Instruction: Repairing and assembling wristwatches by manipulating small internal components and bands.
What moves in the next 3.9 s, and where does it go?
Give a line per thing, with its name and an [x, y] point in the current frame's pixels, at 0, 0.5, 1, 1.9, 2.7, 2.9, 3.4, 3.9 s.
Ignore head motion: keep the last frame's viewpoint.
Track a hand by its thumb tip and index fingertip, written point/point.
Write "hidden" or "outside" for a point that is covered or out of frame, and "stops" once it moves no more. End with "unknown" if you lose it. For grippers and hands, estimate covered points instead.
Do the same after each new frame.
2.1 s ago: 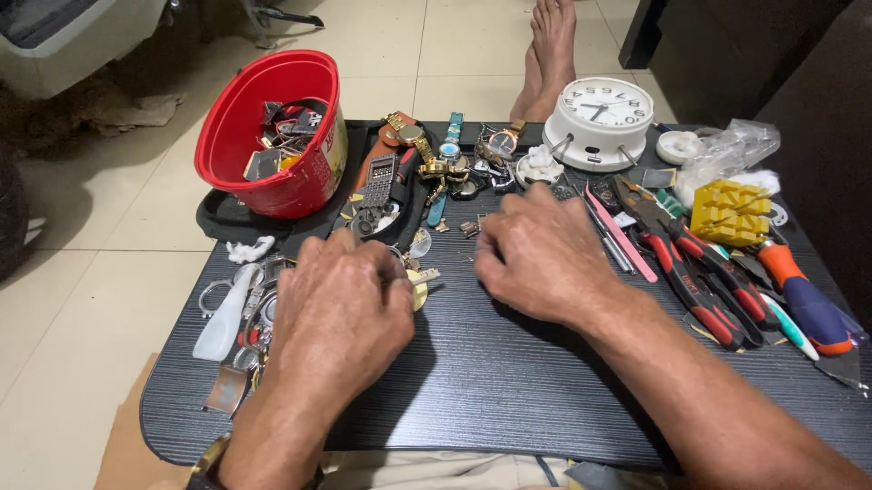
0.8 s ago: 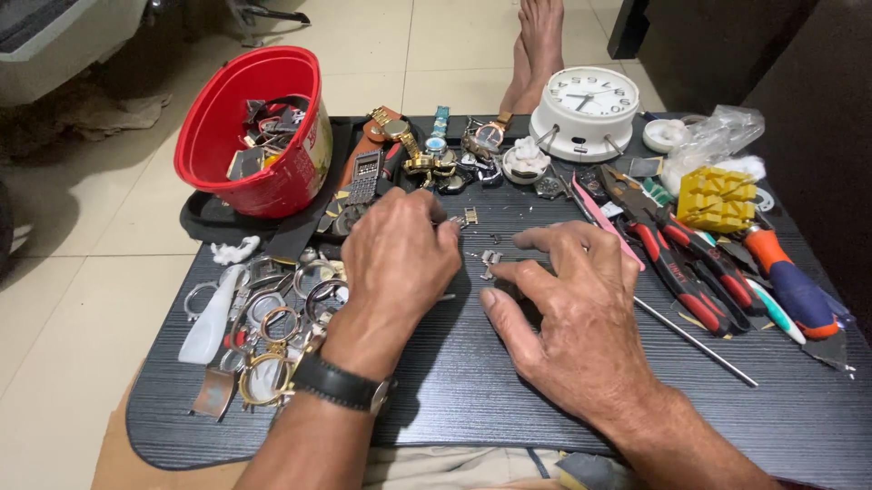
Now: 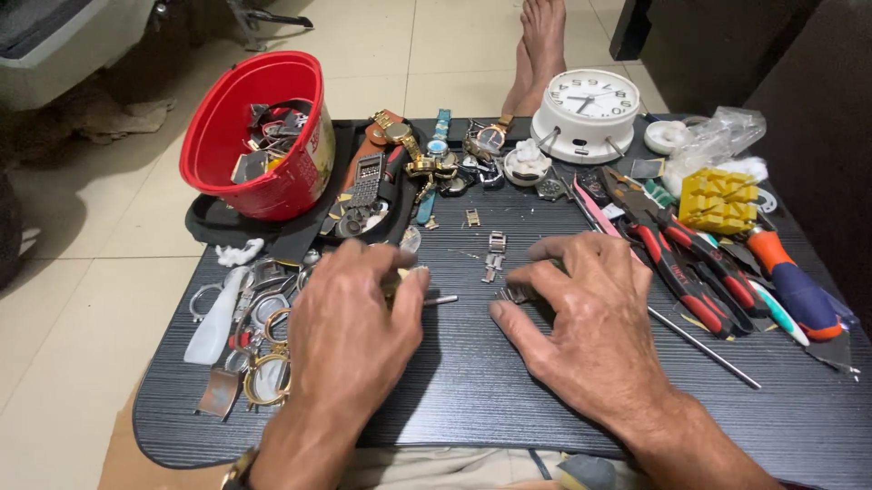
yellow plastic band holder block: [718, 203] [718, 203] [718, 203] [718, 203] [697, 201] [622, 267] [543, 224] [516, 237]
short steel pin punch: [440, 299] [423, 301] hidden hidden hidden hidden hidden hidden
round silver watch case with band stub: [516, 291] hidden hidden [553, 286] [548, 283] [541, 281] [534, 282] [534, 282]
left hand: [417, 277]/[404, 270] [402, 312]/[390, 317] [367, 288]/[357, 289] [519, 276]/[518, 258] [550, 302]/[526, 283] [527, 294]/[513, 291] [500, 245]/[473, 237] [489, 226]/[477, 222]
right hand: [498, 313]/[510, 289] [469, 316]/[438, 290] [476, 300]/[483, 264] [576, 251]/[561, 228] [684, 228]/[714, 138] [618, 297]/[620, 209] [542, 245]/[550, 171] [519, 264]/[501, 199]

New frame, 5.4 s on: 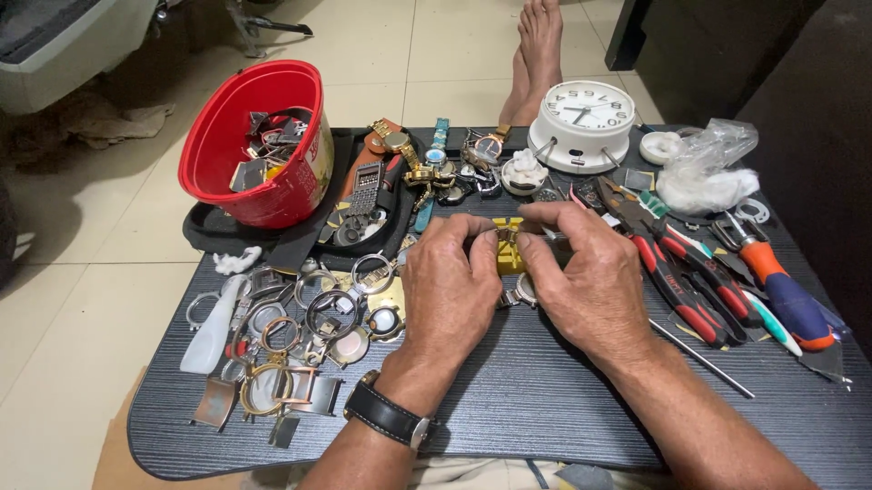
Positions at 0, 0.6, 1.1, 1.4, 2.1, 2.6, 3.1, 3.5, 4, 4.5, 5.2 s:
yellow plastic band holder block: [508, 246] [508, 246] [521, 246] [525, 245] [519, 246] [536, 249] [537, 251] [540, 249] [541, 251] [536, 249] [527, 254]
short steel pin punch: [553, 234] [558, 228] [588, 221] [587, 221] [580, 226] [578, 239] [586, 251] [588, 256] [585, 258] [579, 251] [579, 231]
small silver band clasp piece: [504, 233] [520, 228] [553, 210] [550, 214] [541, 226] [539, 226] [540, 233] hidden hidden hidden hidden
left hand: [488, 238]/[490, 236] [478, 242]/[489, 223] [496, 247]/[499, 203] [499, 238]/[509, 194] [506, 269]/[500, 202] [518, 243]/[530, 234] [521, 237]/[533, 233] [524, 240]/[533, 240] [526, 244]/[536, 238] [517, 244]/[523, 241] [510, 255]/[509, 258]
right hand: [529, 243]/[526, 215] [533, 235]/[528, 211] [563, 222]/[565, 193] [560, 224]/[562, 196] [556, 230]/[550, 203] [560, 241]/[553, 218] [560, 245]/[555, 225] [562, 251]/[559, 229] [565, 256]/[557, 234] [561, 256]/[553, 230] [557, 242]/[555, 230]

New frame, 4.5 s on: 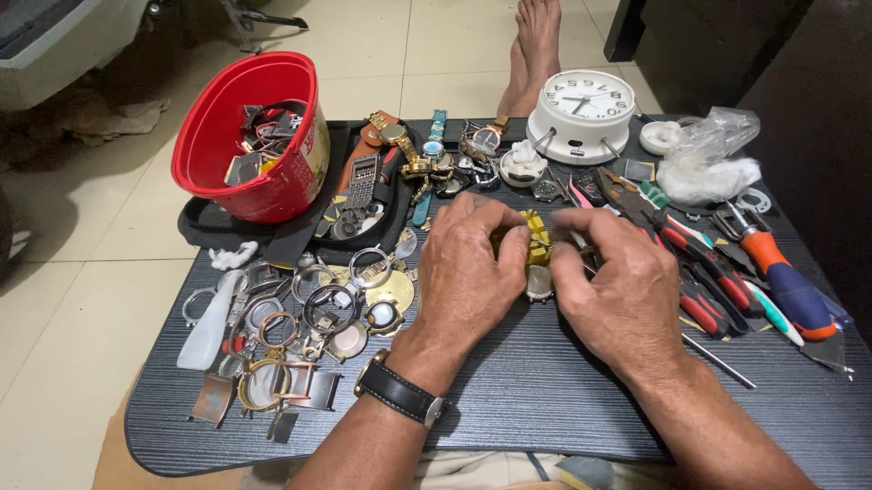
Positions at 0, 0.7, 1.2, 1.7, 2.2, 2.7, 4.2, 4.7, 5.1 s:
short steel pin punch: [579, 241] [579, 221] [573, 221] [572, 220] [562, 219] [585, 206] [567, 217] [565, 215] [554, 220]
left hand: [516, 235]/[522, 231] [509, 246]/[508, 249] [510, 244]/[508, 247] [512, 244]/[510, 247] [509, 243]/[510, 248] [510, 245]/[510, 245] [506, 246]/[511, 245] [506, 244]/[511, 245] [506, 239]/[513, 233]
right hand: [561, 247]/[552, 220] [556, 232]/[555, 220] [556, 236]/[549, 238] [554, 234]/[550, 236] [541, 230]/[546, 230] [568, 212]/[560, 220] [547, 225]/[541, 232] [546, 225]/[543, 231] [564, 208]/[552, 226]

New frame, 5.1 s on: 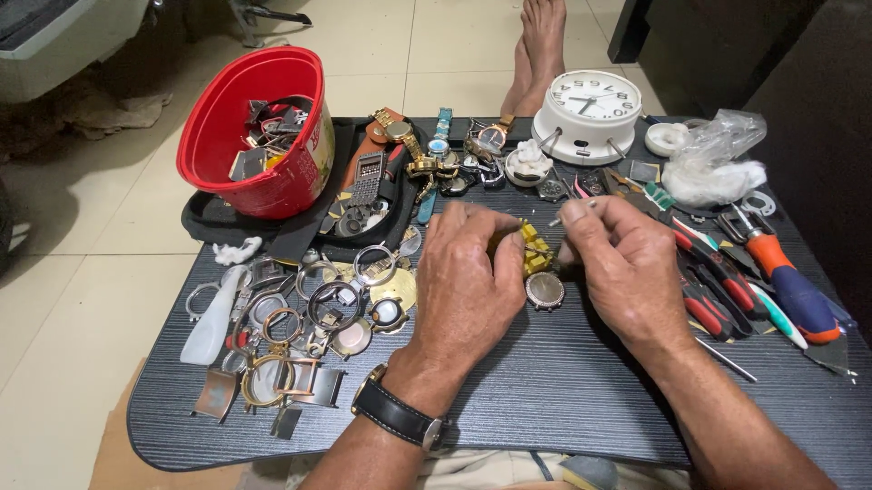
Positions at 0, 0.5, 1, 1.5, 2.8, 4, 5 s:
small watchmaker's hammer: [703, 344] [703, 344] [703, 344] [596, 268] [602, 240] [598, 243] [584, 243]
short steel pin punch: [560, 220] [551, 210] [543, 229] [482, 203] [503, 214] [517, 213] [508, 214]
left hand: [511, 239]/[518, 233] [510, 229]/[521, 239] [536, 248]/[535, 228] [501, 221]/[486, 202] [515, 227]/[509, 221] stops
right hand: [570, 209]/[557, 226] [587, 195]/[569, 215] [560, 225]/[560, 219] [606, 282]/[626, 287] [614, 257]/[613, 257] [592, 263]/[601, 253] [553, 255]/[578, 266]

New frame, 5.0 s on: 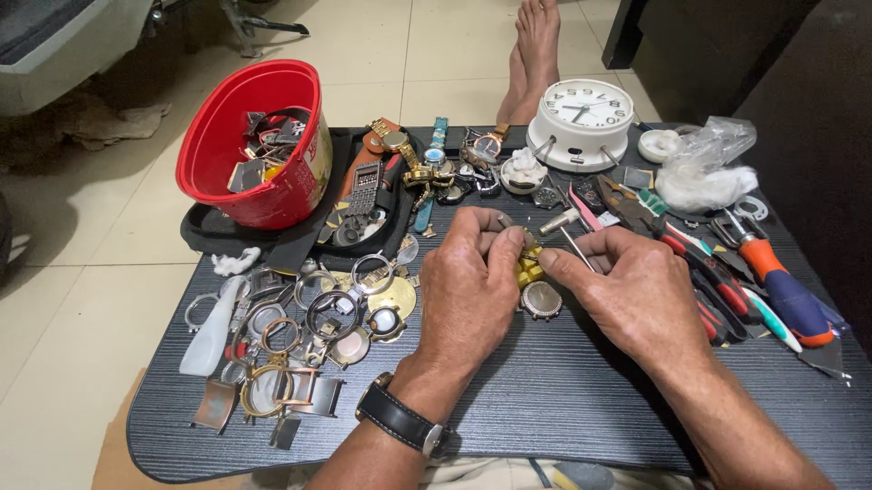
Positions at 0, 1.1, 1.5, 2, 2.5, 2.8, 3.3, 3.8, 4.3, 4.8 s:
small watchmaker's hammer: [578, 250] [569, 235] [582, 213] [591, 195] [596, 193] [597, 196] [575, 218] [568, 251] [565, 246] [564, 245]
short steel pin punch: [503, 222] [523, 222] [538, 223] [544, 227] [545, 227] [546, 228] [542, 229] stops
left hand: [514, 239]/[506, 231] [525, 240]/[526, 237] [535, 243]/[532, 229] [538, 246]/[536, 230] [537, 245]/[538, 233] stops
right hand: [549, 262]/[573, 272] [570, 254]/[575, 266] [598, 237]/[594, 233] [617, 215]/[618, 209] [617, 217]/[619, 208] [616, 225]/[618, 214] [596, 247]/[595, 244] [553, 271]/[564, 291] [551, 270]/[554, 274] [553, 267]/[552, 271]

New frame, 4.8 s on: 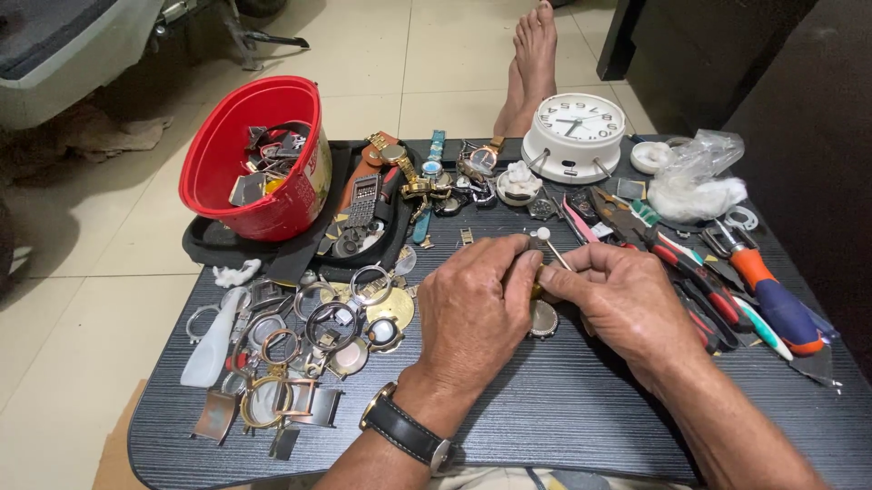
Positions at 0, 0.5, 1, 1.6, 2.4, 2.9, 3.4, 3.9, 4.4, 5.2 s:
small watchmaker's hammer: [559, 256] [555, 247] [570, 223] [588, 204] [570, 224] [560, 240] [566, 257] [562, 259] stops
right hand: [549, 278]/[548, 281] [561, 265]/[552, 274] [589, 248]/[577, 245] [601, 229]/[602, 214] [595, 248]/[586, 240] [583, 261]/[579, 255] [564, 279]/[563, 286] [554, 278]/[555, 291] [554, 281]/[556, 290] [536, 291]/[549, 275]

